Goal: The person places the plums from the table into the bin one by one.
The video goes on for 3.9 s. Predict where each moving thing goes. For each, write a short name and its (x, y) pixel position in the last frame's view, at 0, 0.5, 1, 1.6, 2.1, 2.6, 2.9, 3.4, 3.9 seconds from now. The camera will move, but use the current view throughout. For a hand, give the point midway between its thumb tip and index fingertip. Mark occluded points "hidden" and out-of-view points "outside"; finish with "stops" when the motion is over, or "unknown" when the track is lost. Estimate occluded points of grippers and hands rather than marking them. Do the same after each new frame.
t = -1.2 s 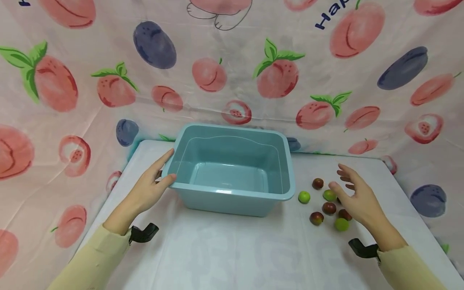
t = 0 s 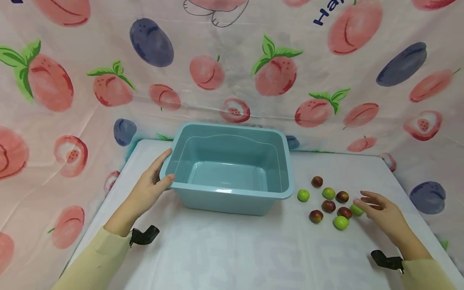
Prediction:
green plum: (357, 209) (357, 209) (357, 209) (361, 200) (348, 171) (321, 152) (308, 145) (279, 133) (256, 131)
right hand: (359, 196) (356, 201) (357, 204) (361, 196) (348, 169) (322, 151) (308, 143) (282, 132) (260, 129)

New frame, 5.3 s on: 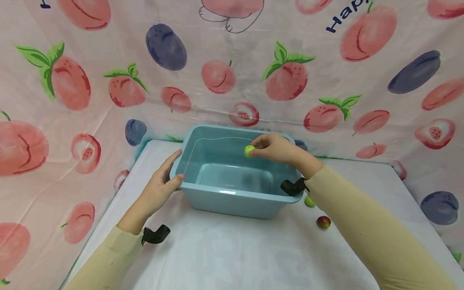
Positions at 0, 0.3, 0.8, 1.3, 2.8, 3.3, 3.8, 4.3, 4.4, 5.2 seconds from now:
green plum: (250, 151) (222, 166) stops
green plum: (310, 201) (310, 201) (310, 201) (310, 201) (311, 200) (315, 186) (315, 150) (282, 130) (276, 130) (247, 150)
right hand: (250, 151) (254, 148) (284, 137) (316, 164) (309, 199) (313, 186) (313, 150) (281, 131) (276, 131) (247, 150)

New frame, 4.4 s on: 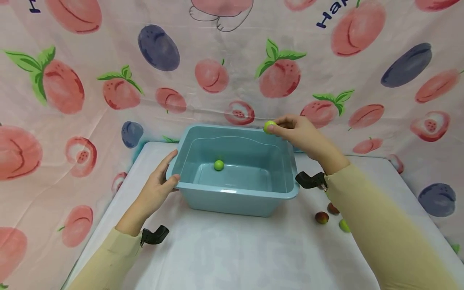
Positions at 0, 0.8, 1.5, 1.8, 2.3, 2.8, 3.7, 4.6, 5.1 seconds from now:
green plum: (270, 127) (242, 148) (242, 151) (239, 157) hidden hidden hidden hidden hidden
right hand: (270, 128) (242, 149) (241, 152) (241, 150) (262, 132) (304, 150) (350, 197) (353, 210) (351, 212)

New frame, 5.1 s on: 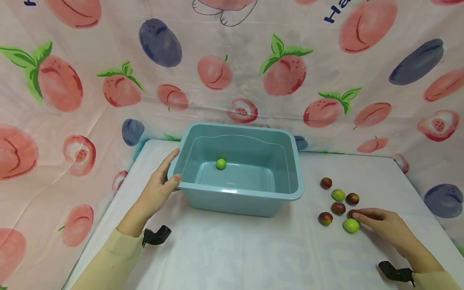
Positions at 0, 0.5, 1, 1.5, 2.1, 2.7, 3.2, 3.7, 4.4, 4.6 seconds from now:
dark red plum: (354, 215) (357, 215) (361, 206) (347, 173) (317, 142) (284, 127) (254, 133) (246, 149) (242, 157) (239, 179)
right hand: (356, 213) (359, 213) (362, 204) (349, 173) (319, 142) (286, 127) (256, 133) (246, 149) (245, 149) (251, 143)

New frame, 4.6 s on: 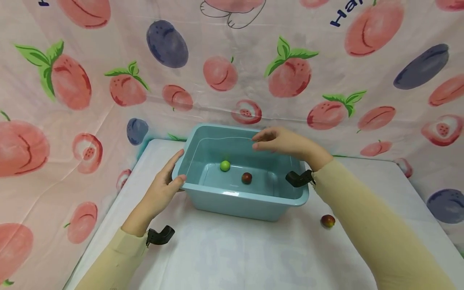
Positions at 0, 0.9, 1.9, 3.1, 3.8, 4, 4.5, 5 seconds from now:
green plum: (354, 227) (354, 227) (354, 227) (354, 227) (354, 227) (355, 226) (359, 222) (360, 200)
right hand: (255, 144) (327, 157) (356, 208) (353, 221) (353, 223) (354, 223) (358, 218) (359, 198)

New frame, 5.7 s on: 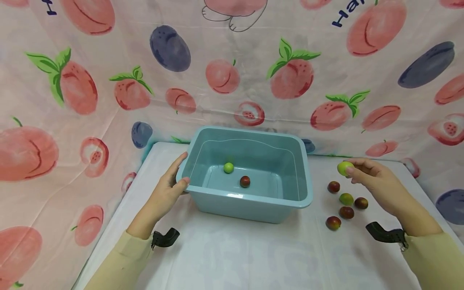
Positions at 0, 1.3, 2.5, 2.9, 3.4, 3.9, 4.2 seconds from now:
green plum: (346, 168) (296, 126) (257, 140) (255, 148) (255, 152) (250, 158) (235, 173)
right hand: (346, 168) (296, 125) (258, 141) (255, 148) (256, 151) (257, 148) (263, 142)

